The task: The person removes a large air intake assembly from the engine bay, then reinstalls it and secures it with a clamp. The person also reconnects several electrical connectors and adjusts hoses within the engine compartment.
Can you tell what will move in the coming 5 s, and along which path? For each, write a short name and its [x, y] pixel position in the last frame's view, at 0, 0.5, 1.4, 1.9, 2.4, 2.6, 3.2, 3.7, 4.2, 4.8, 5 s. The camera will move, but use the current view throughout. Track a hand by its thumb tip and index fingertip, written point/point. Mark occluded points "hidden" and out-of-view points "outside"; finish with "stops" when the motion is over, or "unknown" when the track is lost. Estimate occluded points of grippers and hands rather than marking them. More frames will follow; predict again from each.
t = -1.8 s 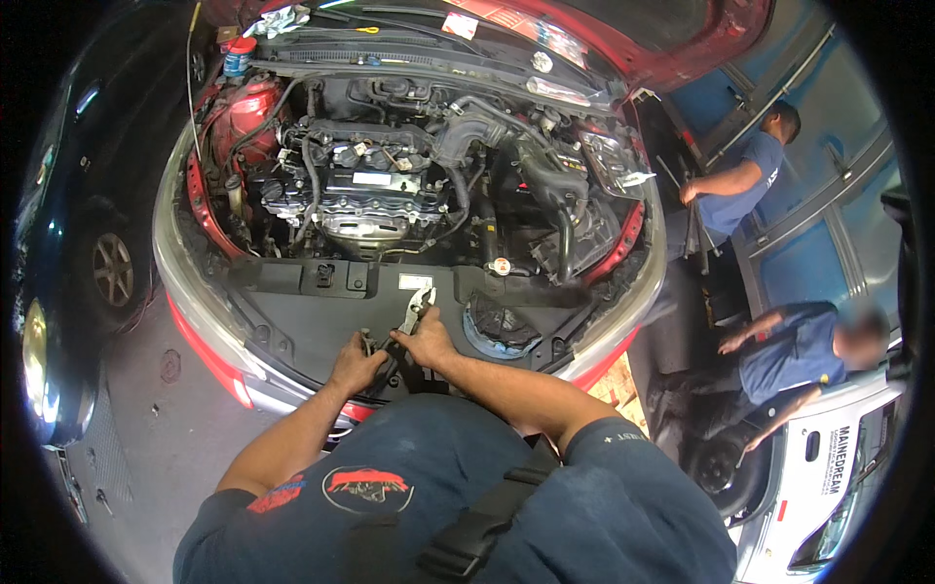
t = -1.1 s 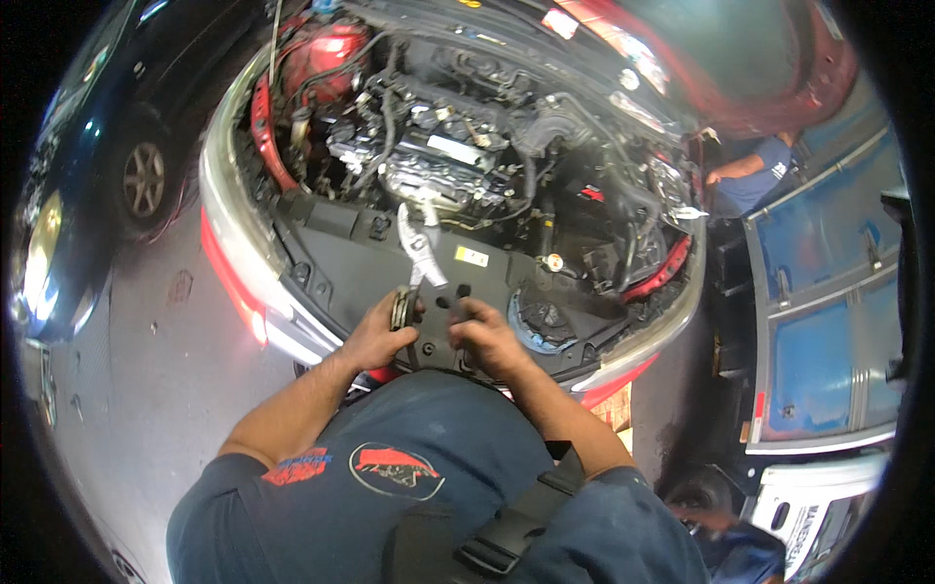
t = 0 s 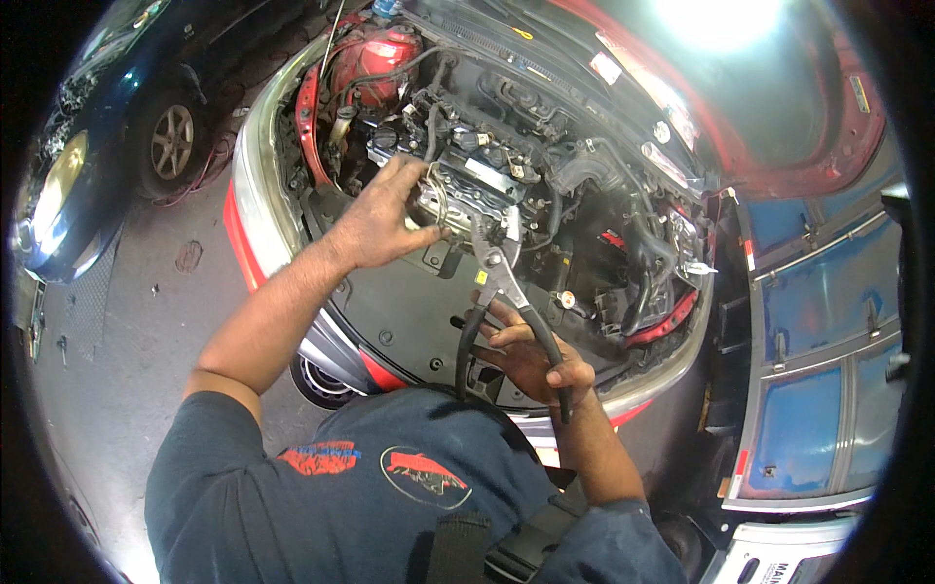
black-handled slip-joint pliers: [504, 299] [464, 282] [413, 286] [411, 280] [406, 300] [402, 300] [390, 330] [388, 323] [399, 288] [453, 289] [460, 290]
metal spring hose clamp: [432, 203] [396, 202] [398, 245] [398, 251] [387, 274] [386, 273] [387, 288] [376, 267] [379, 224] [458, 226] [464, 230]
left hand: [436, 234]/[432, 159] [401, 229]/[402, 171] [387, 260]/[392, 216] [377, 273]/[394, 228] [392, 269]/[388, 266] [391, 266]/[381, 265] [386, 281]/[380, 286] [375, 255]/[366, 262] [384, 208]/[370, 216] [451, 348]/[435, 334] [452, 347]/[442, 336]
right hand: [557, 384]/[496, 330] [516, 346]/[445, 299] [456, 309]/[405, 310] [467, 297]/[410, 289] [434, 309]/[411, 311] [429, 296]/[401, 305] [386, 326]/[367, 345] [381, 335]/[376, 338] [392, 310]/[383, 298] [440, 287]/[438, 285] [439, 316]/[438, 310]

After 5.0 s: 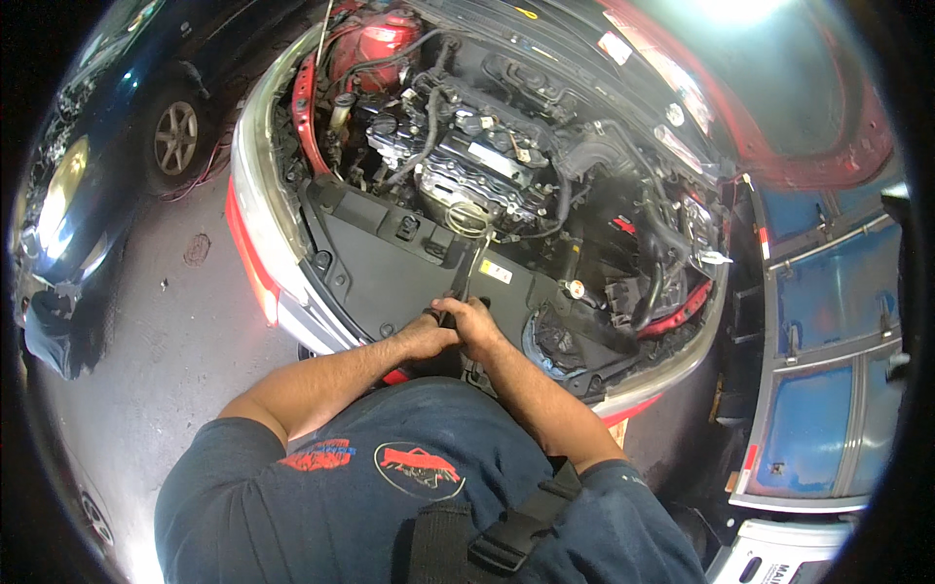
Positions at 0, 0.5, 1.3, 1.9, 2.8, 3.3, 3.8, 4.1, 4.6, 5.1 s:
black-handled slip-joint pliers: [465, 280] [488, 284] [528, 241] [515, 146] [558, 134] [560, 132] [558, 148] [553, 147] [534, 148] [540, 154]
metal spring hose clamp: [467, 218] [509, 221] [592, 231] [537, 193] [562, 176] [568, 174] [559, 185] [553, 188] [526, 201] [531, 210]
black air intake assembly: [643, 204] [643, 204] [643, 204] [643, 204] [645, 212] [649, 217] [636, 227] [635, 230] [619, 241] [615, 232]
left hand: [456, 339]/[447, 327] [472, 338]/[460, 312] [531, 248]/[511, 231] [527, 105]/[510, 98] [609, 81]/[580, 72] [587, 74]/[573, 74] [607, 86]/[583, 75] [601, 86]/[579, 75] [575, 93]/[555, 94] [585, 106]/[568, 113]
right hand: [442, 307]/[442, 300] [464, 296]/[460, 287] [537, 219]/[517, 219] [672, 198]/[681, 178] [633, 192]/[647, 143] [633, 198]/[645, 146] [619, 208]/[632, 150] [615, 207]/[627, 151] [595, 213]/[596, 155] [600, 214]/[589, 156]

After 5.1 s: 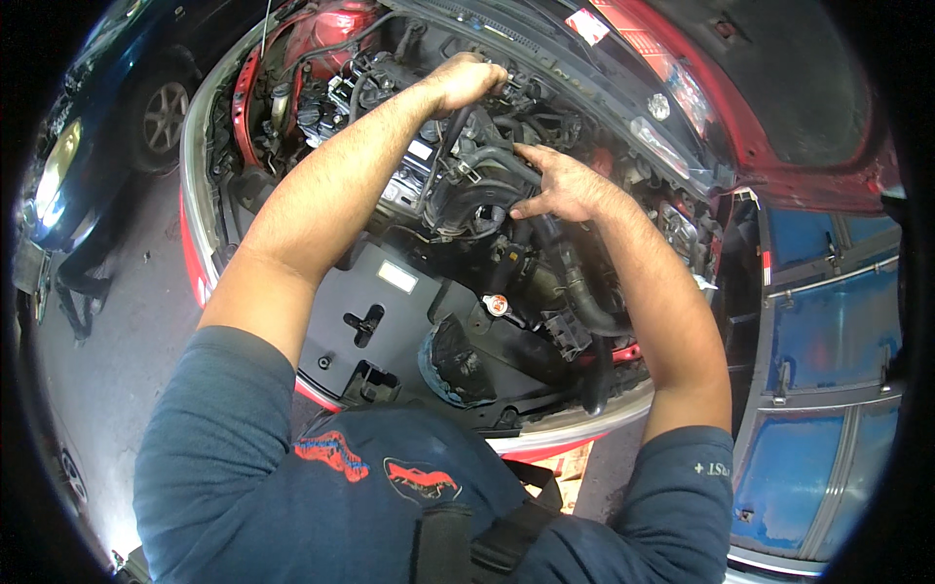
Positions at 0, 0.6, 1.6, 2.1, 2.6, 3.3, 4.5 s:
black-handled slip-joint pliers: [449, 143] [371, 258] [337, 419] [303, 410] [323, 409] [317, 308] [533, 80]
metal spring hose clamp: [434, 209] [440, 213] [433, 323] [407, 333] [456, 332] [414, 263] hidden
black air intake assembly: [548, 241] [542, 340] [517, 419] [513, 405] [515, 387] [505, 355] [567, 194]
left hand: [505, 83]/[491, 93] [403, 282]/[379, 238] [319, 562]/[316, 563] [305, 523]/[287, 537] [313, 488]/[268, 495] [310, 294]/[288, 243] [570, 35]/[570, 34]
right hand: [518, 217]/[516, 146] [516, 397]/[530, 263] [443, 489]/[511, 427] [458, 459]/[551, 447] [462, 442]/[542, 426] [442, 435]/[525, 420] [572, 147]/[602, 147]

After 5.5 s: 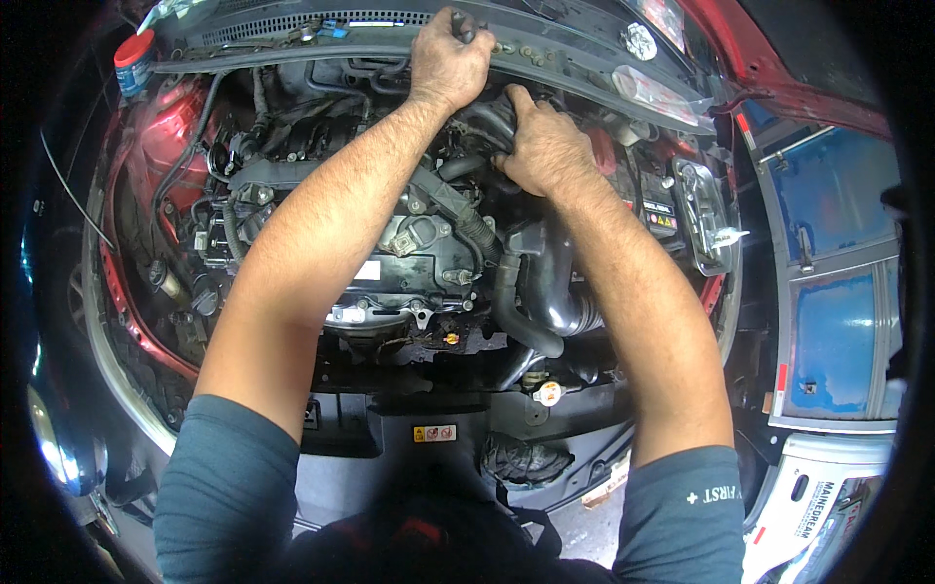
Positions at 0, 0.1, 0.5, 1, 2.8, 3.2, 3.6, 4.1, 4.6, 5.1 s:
black-handled slip-joint pliers: [460, 44] [470, 39] [461, 97] [467, 79] [429, 96] [474, 56] [457, 57] [533, 103] [558, 80] [594, 172]
metal spring hose clamp: hidden hidden hidden hidden [447, 141] hidden hidden hidden hidden [469, 145]
black air intake assembly: [541, 241] [544, 240] [554, 233] [569, 221] [552, 229] [551, 214] [548, 215] [570, 215] [604, 205] [629, 271]
left hand: [476, 30]/[450, 10] [488, 29]/[467, 11] [503, 12]/[490, 5] [522, 0]/outside [467, 20]/[446, 13] [488, 58]/[478, 46] [481, 61]/[472, 49] [544, 101]/[541, 73] [632, 184]/[648, 116] [704, 315]/[721, 259]
right hand: [505, 157]/[519, 100] [508, 154]/[522, 98] [518, 145]/[540, 84] [529, 140]/[557, 75] [510, 166]/[509, 93] [518, 147]/[534, 81] [514, 142]/[536, 86] [543, 130]/[575, 78] [587, 154]/[598, 89] [642, 212]/[662, 143]

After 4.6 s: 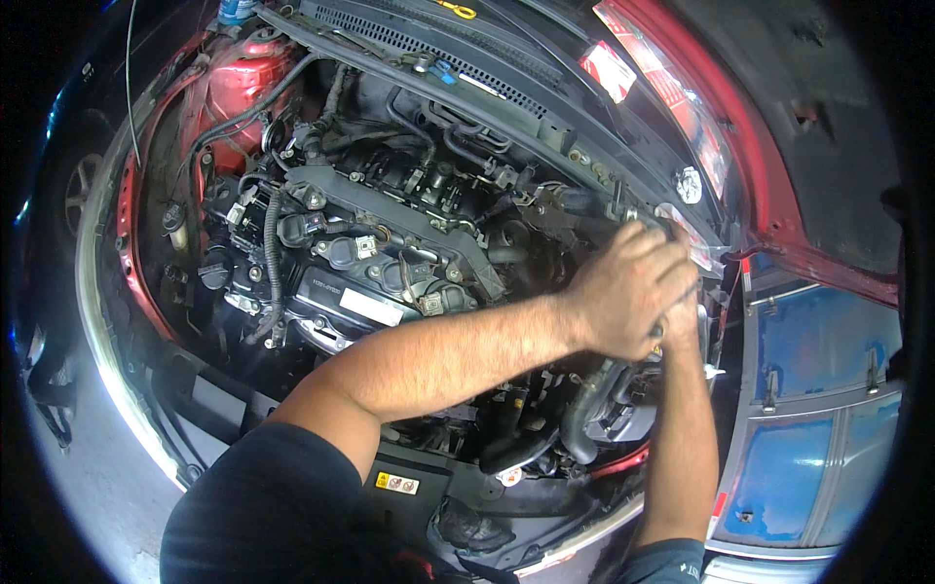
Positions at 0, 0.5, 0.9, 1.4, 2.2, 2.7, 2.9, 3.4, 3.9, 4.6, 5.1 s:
black-handled slip-joint pliers: [628, 216] [643, 313] [675, 392] [676, 360] [593, 333] [569, 307] [598, 305] [590, 304] [648, 339] [657, 370] [668, 371]
metal spring hose clamp: hidden [553, 257] [530, 283] [494, 301] [535, 278] [516, 260] [537, 250] [537, 251] [599, 285] [618, 301] [621, 284]
black air intake assembly: [621, 328] [628, 391] [613, 397] [611, 389] [639, 373] [618, 364] [624, 364] [608, 418] [625, 438] [618, 431] [626, 426]
left hand: [654, 321]/[688, 272] [686, 439]/[713, 401] [679, 374]/[686, 347] [683, 348]/[693, 317] [710, 393]/[730, 385] [693, 347]/[696, 337] [714, 361]/[718, 339] [702, 355]/[710, 339] [732, 415]/[750, 404] [713, 495]/[757, 463] [556, 419]/[558, 375]
right hand: [622, 283]/[650, 228] [657, 347]/[687, 292] [620, 338]/[659, 281] [614, 341]/[650, 291] [640, 358]/[672, 311] [648, 300]/[640, 276] [646, 322]/[651, 292] [779, 326]/[700, 331] [677, 343]/[669, 369] [685, 409]/[676, 422] [685, 457]/[687, 397]

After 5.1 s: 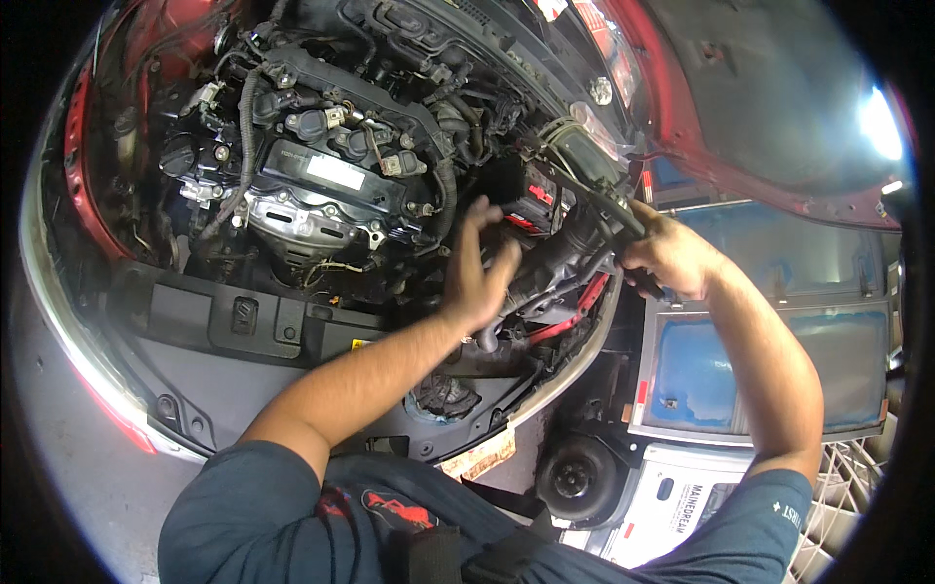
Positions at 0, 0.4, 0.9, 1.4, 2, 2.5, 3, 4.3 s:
black-handled slip-joint pliers: [600, 201] [608, 212] [590, 228] [602, 230] [658, 305] [687, 344] [660, 325] [497, 112]
metal spring hose clamp: [558, 137] [572, 136] [547, 145] [553, 159] [632, 224] [678, 280] [639, 235] hidden
black air intake assembly: [573, 248] [588, 252] [576, 260] [569, 266] [594, 317] [606, 349] [598, 338] [499, 189]
left hand: [512, 251]/[507, 217] [612, 267]/[615, 233] [593, 258]/[587, 243] [606, 282]/[608, 249] [632, 334]/[638, 298] [645, 354]/[657, 310] [629, 348]/[636, 296] [525, 216]/[508, 214]
right hand: [628, 263]/[617, 227] [642, 264]/[649, 220] [623, 283]/[616, 273] [662, 291]/[649, 290] [689, 366]/[671, 356] [712, 396]/[698, 385] [683, 382]/[672, 371] [514, 126]/[526, 129]

